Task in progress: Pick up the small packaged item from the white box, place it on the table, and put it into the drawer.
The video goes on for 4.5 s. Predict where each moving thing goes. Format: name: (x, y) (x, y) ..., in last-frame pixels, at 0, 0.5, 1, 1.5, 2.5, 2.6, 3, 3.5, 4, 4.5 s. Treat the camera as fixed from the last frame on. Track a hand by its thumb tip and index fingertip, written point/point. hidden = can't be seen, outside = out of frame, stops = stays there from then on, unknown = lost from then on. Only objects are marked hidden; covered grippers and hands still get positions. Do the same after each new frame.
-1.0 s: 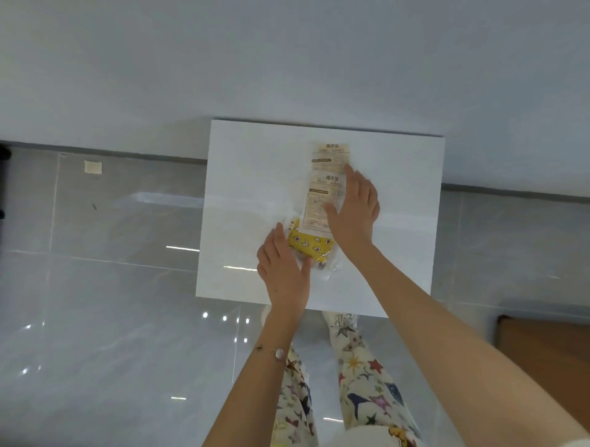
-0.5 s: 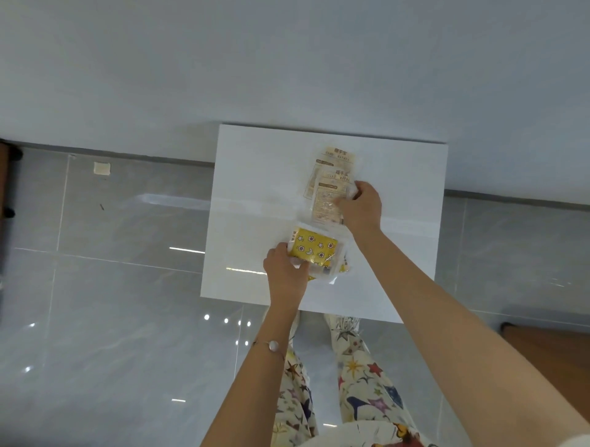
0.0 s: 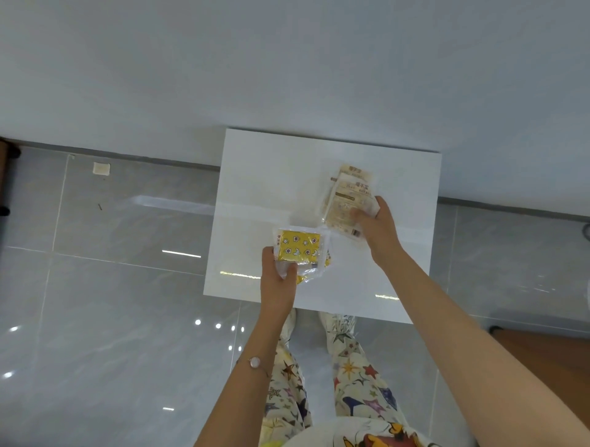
bunch of yellow snack packets: (301, 250) (231, 260) hidden hidden hidden hidden outside outside outside outside
bunch of beige printed snack packets: (348, 200) (354, 237) hidden hidden hidden hidden outside outside outside outside
left hand: (292, 264)/(285, 252) (229, 282)/(205, 258) unknown
right hand: (353, 214)/(357, 201) (351, 236)/(368, 204) unknown

